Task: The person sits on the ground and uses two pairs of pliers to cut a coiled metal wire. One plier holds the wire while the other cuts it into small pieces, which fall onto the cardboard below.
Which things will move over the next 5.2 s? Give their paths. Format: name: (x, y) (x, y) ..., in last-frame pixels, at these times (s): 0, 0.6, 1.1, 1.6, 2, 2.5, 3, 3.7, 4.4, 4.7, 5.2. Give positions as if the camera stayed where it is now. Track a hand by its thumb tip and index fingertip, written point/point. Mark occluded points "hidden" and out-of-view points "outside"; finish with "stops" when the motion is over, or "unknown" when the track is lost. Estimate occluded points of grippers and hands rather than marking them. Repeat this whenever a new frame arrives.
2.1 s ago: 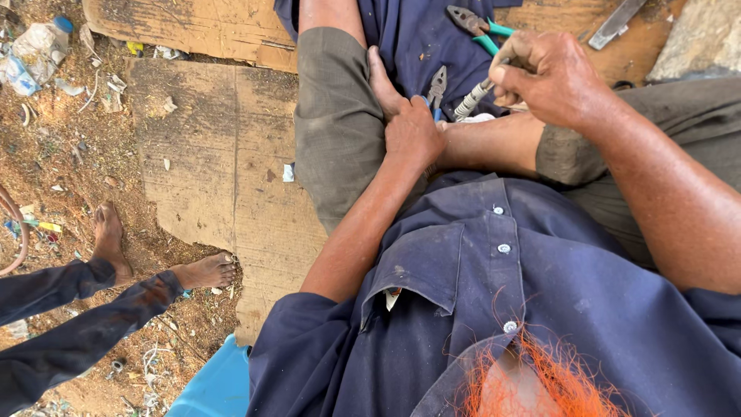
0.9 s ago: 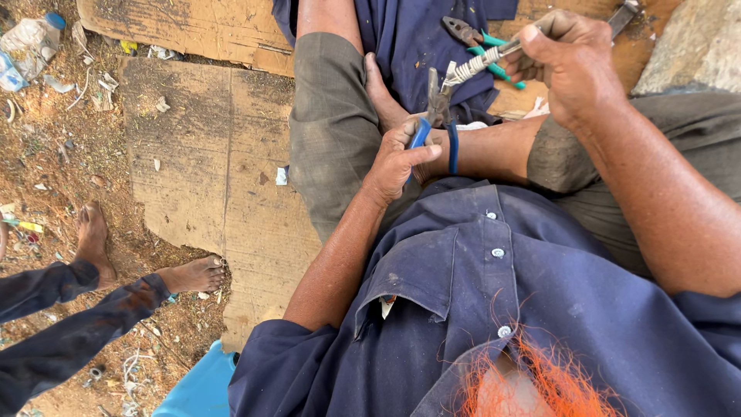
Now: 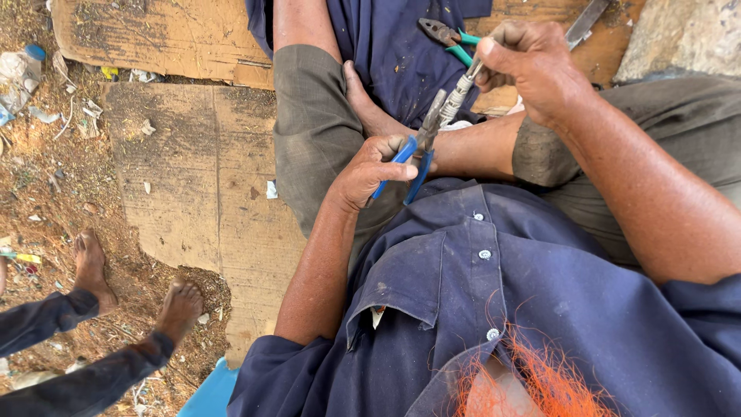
blue-handled pliers: (419, 144) (422, 160) (431, 164) (430, 163) (426, 165) (430, 169) (430, 171) (436, 170) (408, 146) (407, 138) (404, 133)
metal piece wrapped in coiled wire: (460, 91) (464, 120) (474, 136) (474, 139) (469, 140) (470, 146) (469, 148) (476, 154) (459, 84) (446, 72) (436, 82)
left hand: (410, 171)/(426, 158) (405, 186)/(432, 166) (417, 187)/(426, 179) (415, 191)/(423, 181) (409, 193)/(428, 176) (409, 202)/(428, 185) (408, 202)/(421, 192) (412, 201)/(424, 193) (393, 183)/(404, 171) (402, 175)/(407, 166) (404, 164)/(407, 157)
right hand: (482, 45)/(481, 62) (471, 70)/(468, 85) (456, 90)/(456, 102) (454, 92)/(455, 104) (457, 89)/(461, 101) (455, 97)/(462, 107) (456, 105)/(467, 116) (454, 114)/(467, 124) (490, 49)/(493, 51) (484, 55)/(488, 56) (466, 73)/(478, 70)

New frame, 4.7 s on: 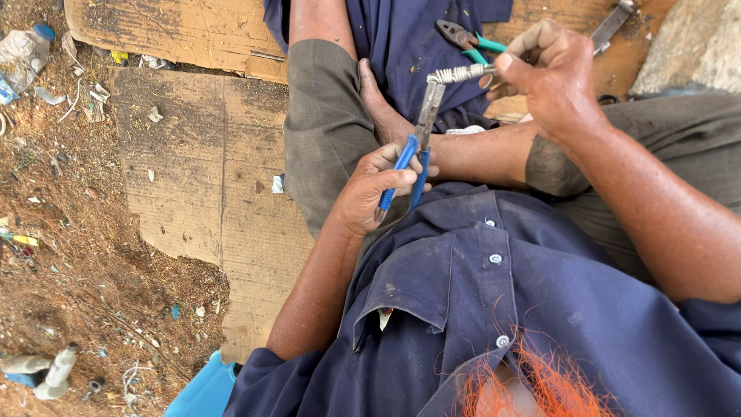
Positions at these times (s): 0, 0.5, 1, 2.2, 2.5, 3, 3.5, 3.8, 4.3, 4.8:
blue-handled pliers: (418, 139) (415, 134) (417, 133) (437, 149) (404, 143) (323, 156) (396, 206) (419, 214) (426, 200) (428, 193)
green-handled pliers: (472, 44) (472, 44) (472, 44) (472, 44) (508, 83) (536, 127) (552, 240) (556, 250) (559, 242) (547, 214)
metal piece wrapped in coiled wire: (461, 73) (450, 83) (450, 85) (464, 103) (424, 88) (296, 68) (389, 106) (422, 120) (437, 108) (439, 95)
left hand: (411, 176)/(417, 167) (414, 165)/(417, 158) (421, 163)/(422, 156) (456, 167)/(458, 162) (429, 168)/(431, 138) (350, 170)/(346, 143) (387, 241)/(437, 199) (408, 251)/(456, 209) (424, 235)/(463, 196) (431, 220)/(462, 185)
right hand: (501, 58)/(505, 59) (482, 75)/(494, 73) (474, 83)/(486, 80) (498, 82)/(504, 60) (522, 76)/(523, 81) (550, 131)/(546, 116) (531, 184)/(534, 132) (530, 182)/(526, 135) (526, 180)/(530, 129) (518, 174)/(524, 121)

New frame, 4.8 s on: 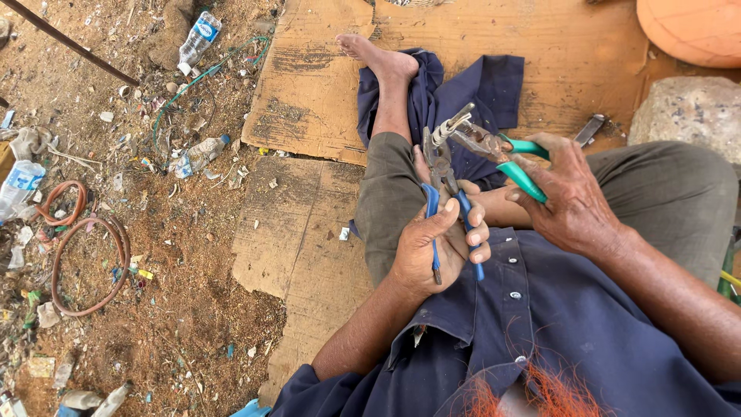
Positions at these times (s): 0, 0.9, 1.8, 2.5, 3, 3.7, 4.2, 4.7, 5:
green-handled pliers: (507, 156) (496, 162) (495, 166) (491, 168) (490, 171) (480, 186) (494, 151) (491, 165) (483, 160)
metal piece wrapped in coiled wire: (452, 123) (449, 132) (451, 135) (449, 136) (449, 138) (450, 139) (443, 131) (439, 133) (443, 137)
left hand: (446, 203)/(468, 188) (444, 202)/(470, 193) (446, 204)/(472, 198) (446, 202)/(470, 197) (449, 203)/(468, 196) (447, 203)/(462, 195) (448, 190)/(455, 189) (437, 189)/(453, 189) (438, 193)/(456, 191)
right hand: (511, 200)/(508, 156) (504, 201)/(501, 159) (507, 206)/(505, 165) (509, 205)/(504, 166) (505, 207)/(501, 168) (529, 214)/(503, 233) (530, 187)/(536, 170) (520, 210)/(511, 173) (511, 201)/(505, 167)

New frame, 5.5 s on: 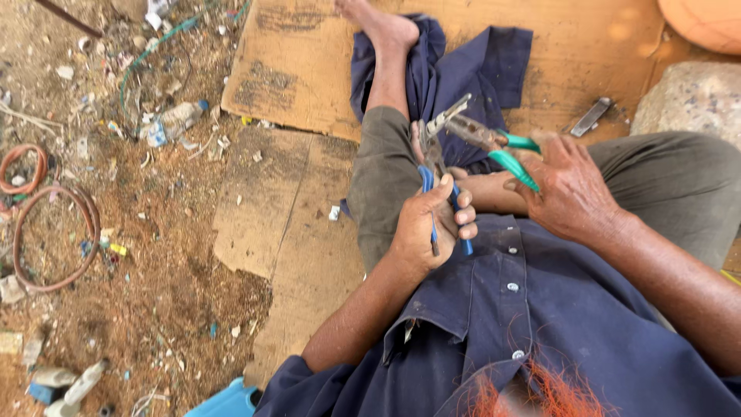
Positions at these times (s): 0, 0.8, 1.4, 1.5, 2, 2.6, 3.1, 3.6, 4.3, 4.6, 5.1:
blue-handled pliers: (438, 170) (429, 159) (441, 169) (441, 169) (451, 175) (448, 177) (446, 176) (449, 179) (449, 164) (452, 169) (464, 162)
green-handled pliers: (498, 146) (501, 170) (498, 153) (497, 152) (494, 150) (491, 150) (488, 152) (489, 158) (523, 175) (544, 182) (543, 186)
metal piece wrapped in coiled wire: (446, 116) (432, 109) (450, 119) (450, 120) (461, 125) (455, 130) (452, 131) (456, 136) (485, 130) (497, 136) (496, 122)
left hand: (443, 176)/(457, 175) (448, 171)/(448, 164) (458, 180)/(460, 173) (458, 181)/(460, 173) (471, 186)/(469, 178) (468, 186)/(466, 179) (467, 184)/(464, 181) (473, 189)/(470, 184) (450, 177)/(441, 139) (448, 182)/(450, 138) (468, 184)/(457, 157)
right hand: (510, 188)/(510, 154) (512, 208)/(509, 183) (509, 193)/(508, 161) (508, 194)/(508, 161) (504, 192)/(501, 154) (499, 193)/(497, 153) (493, 196)/(490, 153) (495, 201)/(494, 168) (517, 225)/(514, 223) (558, 220)/(535, 226) (550, 228)/(535, 205)

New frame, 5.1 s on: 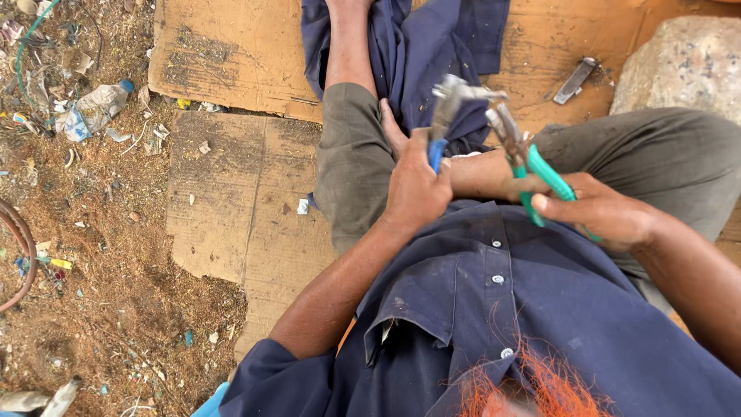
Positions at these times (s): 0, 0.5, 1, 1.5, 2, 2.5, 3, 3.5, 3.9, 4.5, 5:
blue-handled pliers: (438, 139) (428, 149) (430, 156) (429, 160) (431, 159) (390, 164) (357, 191) (365, 207) (367, 217) (371, 226) (398, 178)
green-handled pliers: (522, 162) (518, 150) (516, 142) (505, 140) (509, 151) (496, 174) (504, 165) (518, 183) (533, 191) (520, 207) (504, 215)
metal piece wrapped in coiled wire: (470, 93) (453, 101) (450, 110) (441, 116) (445, 116) (425, 122) (405, 161) (420, 178) (425, 195) (420, 215) (438, 131)
left hand: (443, 163)/(430, 133) (453, 171)/(447, 162) (456, 180)/(440, 164) (458, 175)/(450, 189) (444, 190)/(433, 172) (390, 184)/(365, 133) (355, 223)/(361, 187) (368, 252)/(384, 216) (363, 263)/(382, 228) (353, 278)/(367, 253) (406, 207)/(397, 167)
right hand: (532, 207)/(514, 182) (521, 191)/(520, 160) (527, 181)/(528, 148) (527, 172)/(534, 152) (533, 191)/(537, 162) (507, 219)/(496, 212) (526, 214)/(525, 188) (543, 227)/(536, 187) (577, 207)/(562, 186) (582, 202)/(595, 192) (534, 248)/(546, 262)

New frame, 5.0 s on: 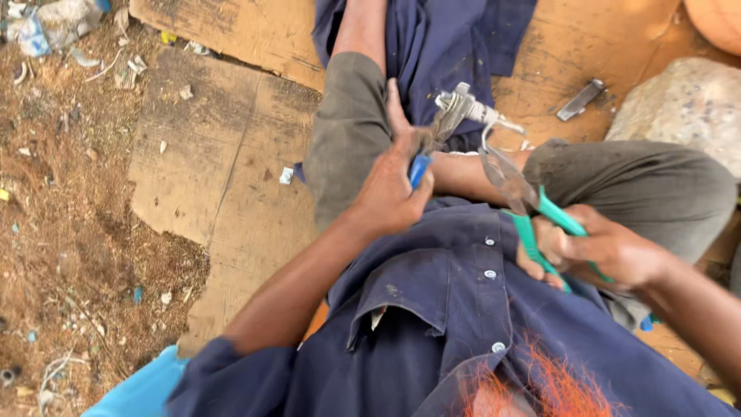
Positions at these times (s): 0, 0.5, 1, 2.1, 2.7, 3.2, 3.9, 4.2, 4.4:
blue-handled pliers: (426, 153) (436, 121) (436, 148) (433, 164) (455, 127) (448, 122) (456, 152) (455, 157) (444, 161)
green-handled pliers: (528, 208) (532, 175) (573, 136) (562, 147) (535, 182) (566, 189) (571, 144) (578, 140) (573, 150)
metal piece wrapped in coiled wire: (478, 112) (487, 87) (480, 118) (480, 136) (508, 95) (494, 83) (493, 129) stops
left hand: (428, 184)/(426, 141) (424, 149)/(428, 101) (432, 196)/(433, 166) (433, 215)/(441, 187) (446, 151)/(452, 100) (444, 161)/(449, 120) (443, 198)/(441, 165) (445, 204)/(447, 175) (441, 217)/(452, 187)
right hand: (555, 245)/(558, 260) (550, 217)/(538, 231) (622, 172)/(607, 142) (604, 189)/(593, 169) (552, 219)/(529, 232) (570, 240)/(562, 205) (620, 161)/(623, 137) (629, 151)/(639, 141) (595, 194)/(589, 191)

